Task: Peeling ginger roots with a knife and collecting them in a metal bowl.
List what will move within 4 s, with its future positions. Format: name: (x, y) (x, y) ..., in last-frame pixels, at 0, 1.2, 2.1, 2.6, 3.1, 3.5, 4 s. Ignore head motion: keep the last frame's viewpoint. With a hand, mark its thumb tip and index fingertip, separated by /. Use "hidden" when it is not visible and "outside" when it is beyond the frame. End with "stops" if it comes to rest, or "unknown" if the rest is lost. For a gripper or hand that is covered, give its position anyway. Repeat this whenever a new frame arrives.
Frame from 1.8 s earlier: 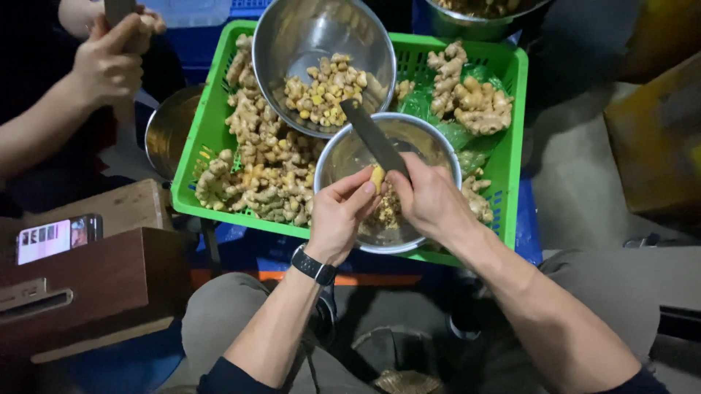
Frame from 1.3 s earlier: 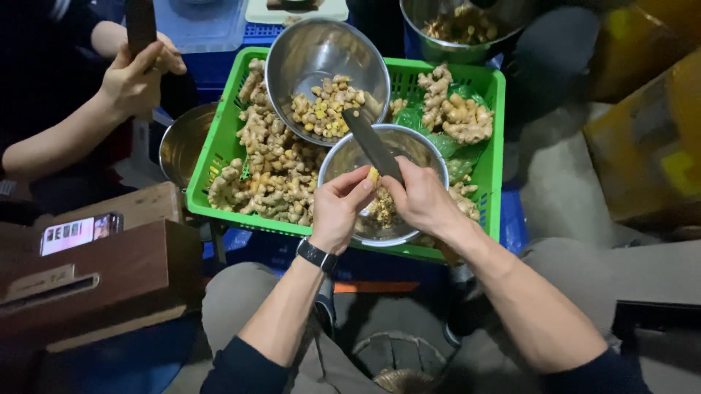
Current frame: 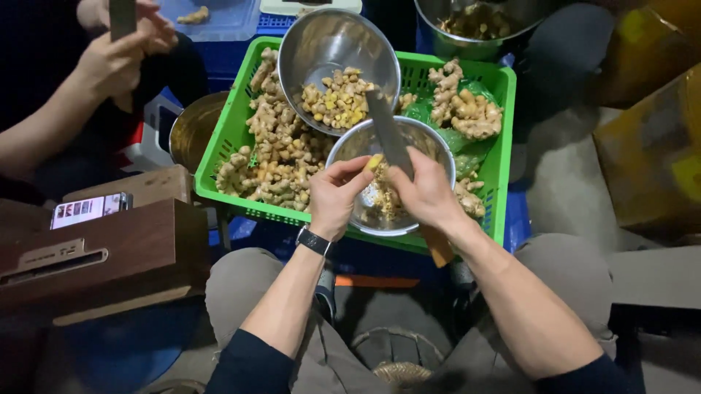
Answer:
dark-bladed knife with wooden handle: (406, 175) (404, 176) (396, 175) (405, 171) (394, 181) (402, 180) (394, 185)
left hand: (378, 174)/(368, 156) (373, 175)/(366, 161) (364, 171)/(362, 155) (362, 171)/(358, 160) (375, 176)/(366, 164) (379, 179)/(369, 164) (374, 177)/(366, 166)
right hand: (393, 171)/(390, 166) (388, 171)/(386, 178) (383, 172)/(381, 180) (387, 167)/(392, 170) (380, 182)/(380, 180) (384, 181)/(387, 182) (382, 187)/(376, 178)

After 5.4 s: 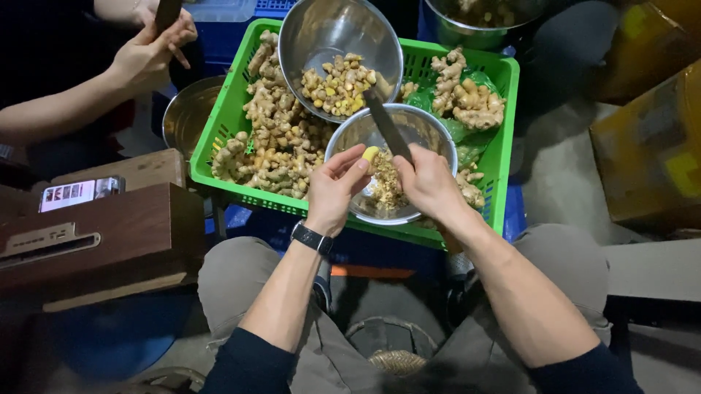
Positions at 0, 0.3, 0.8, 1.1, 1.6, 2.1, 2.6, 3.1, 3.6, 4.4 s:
dark-bladed knife with wooden handle: (409, 165) (395, 168) (398, 165) (396, 166) (388, 172) (398, 164) (396, 169) (396, 171) (402, 169) (411, 170)
left hand: (370, 160)/(363, 146) (368, 164)/(364, 157) (367, 163)/(362, 156) (367, 163)/(364, 156) (362, 163)/(361, 156) (366, 165)/(362, 158) (365, 163)/(362, 151) (376, 172)/(364, 158) stops
right hand: (395, 161)/(395, 168) (382, 167)/(379, 152) (385, 169)/(381, 155) (385, 170)/(380, 154) (376, 176)/(368, 156) (384, 170)/(380, 156) (382, 169)/(379, 154) (380, 174)/(376, 163) (388, 171)/(388, 165) (393, 168)/(391, 142)

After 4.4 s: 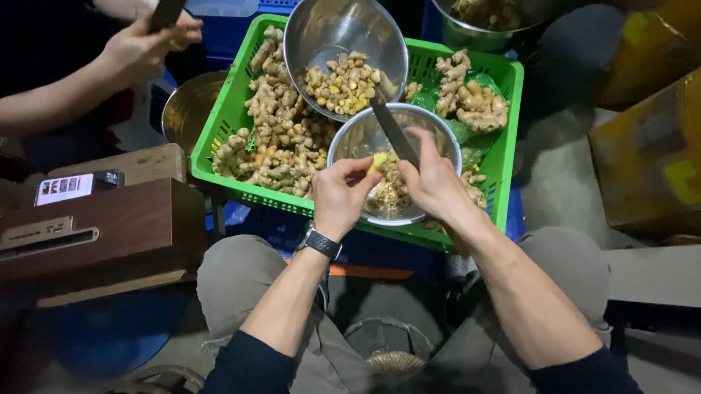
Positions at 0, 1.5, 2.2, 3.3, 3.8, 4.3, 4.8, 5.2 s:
left hand: (380, 174)/(371, 154) (372, 163)/(367, 161) (368, 162)/(368, 160) (384, 174)/(373, 158) (384, 173)/(375, 158) (378, 165)/(371, 156) (379, 167)/(373, 157) (373, 164)/(370, 155)
right hand: (399, 168)/(398, 143) (389, 169)/(384, 157) (395, 165)/(393, 150) (386, 175)/(384, 168) (397, 171)/(396, 162) (391, 171)/(388, 160) stops

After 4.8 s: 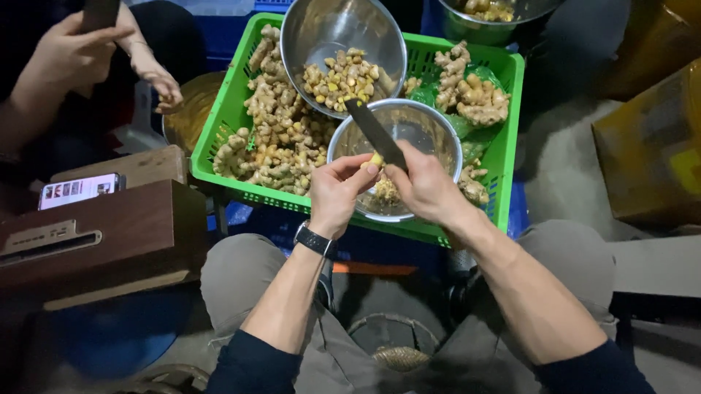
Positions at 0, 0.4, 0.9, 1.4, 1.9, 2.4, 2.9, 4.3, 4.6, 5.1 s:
dark-bladed knife with wooden handle: (402, 169) (402, 167) (404, 165) (422, 159) (405, 170) (433, 151) (410, 182) (403, 181) (397, 186) (407, 177)
left hand: (377, 166)/(371, 155) (371, 163)/(368, 154) (369, 165)/(371, 156) (363, 160)/(366, 149) (369, 163)/(369, 151) (369, 169)/(367, 154) (374, 163)/(365, 147) (371, 172)/(365, 158) (370, 169)/(362, 158) (378, 173)/(368, 159)
right hand: (388, 174)/(384, 159) (388, 172)/(383, 160) (390, 168)/(386, 155) (405, 155)/(400, 153) (388, 170)/(381, 158) (417, 136)/(418, 154) (389, 163)/(389, 185) (382, 173)/(380, 168) (380, 177)/(377, 180) (392, 171)/(390, 168)

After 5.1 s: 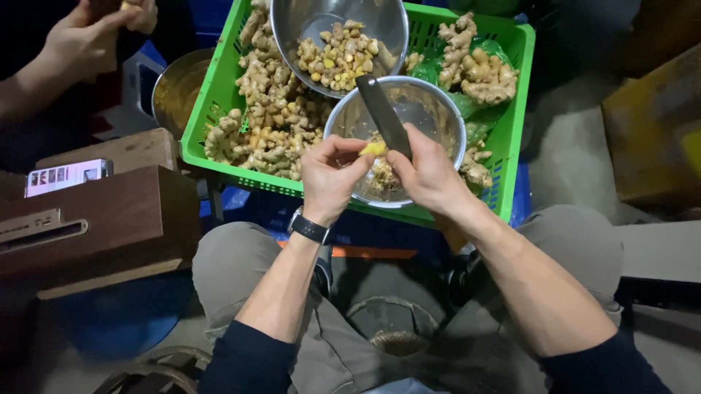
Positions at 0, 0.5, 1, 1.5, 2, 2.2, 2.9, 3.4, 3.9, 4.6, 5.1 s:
left hand: (376, 156)/(366, 141) (372, 155)/(366, 140) (377, 159)/(372, 143) (375, 153)/(371, 139) (370, 149)/(360, 135) (375, 151)/(362, 137) (373, 156)/(374, 157) (373, 158)/(374, 161) (376, 155)/(372, 150) (377, 151)/(361, 134) (375, 157)/(365, 144)
right hand: (390, 153)/(389, 150) (382, 155)/(380, 159) (388, 151)/(389, 144) (394, 143)/(395, 158) (384, 152)/(381, 144) (382, 158)/(377, 136) (390, 158)/(386, 154) (393, 157)/(391, 153) (397, 154)/(397, 129) (384, 154)/(382, 137) (380, 164)/(378, 138)

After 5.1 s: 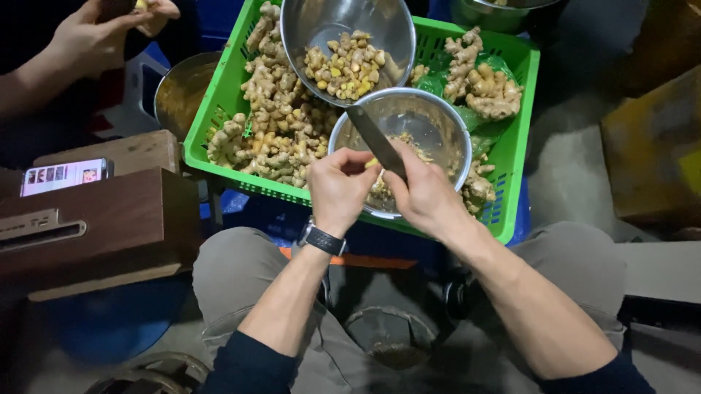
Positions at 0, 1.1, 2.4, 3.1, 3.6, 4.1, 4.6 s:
dark-bladed knife with wooden handle: (402, 177) (400, 168) (404, 168) (406, 172) (433, 152) (414, 168) (419, 171)
small peeled yellow ginger piece: (372, 163) (379, 160) (367, 154) (367, 157) (375, 143) (373, 155) (372, 158)
left hand: (380, 167)/(371, 153) (374, 171)/(375, 165) (378, 157)/(364, 144) (382, 160)/(368, 144) (371, 148)/(370, 137) (385, 161)/(374, 143) (389, 170)/(377, 147)
right hand: (385, 174)/(384, 148) (389, 167)/(388, 150) (386, 163)/(381, 152) (387, 169)/(381, 145) (421, 147)/(416, 141) (393, 158)/(395, 170) (398, 171)/(396, 172)

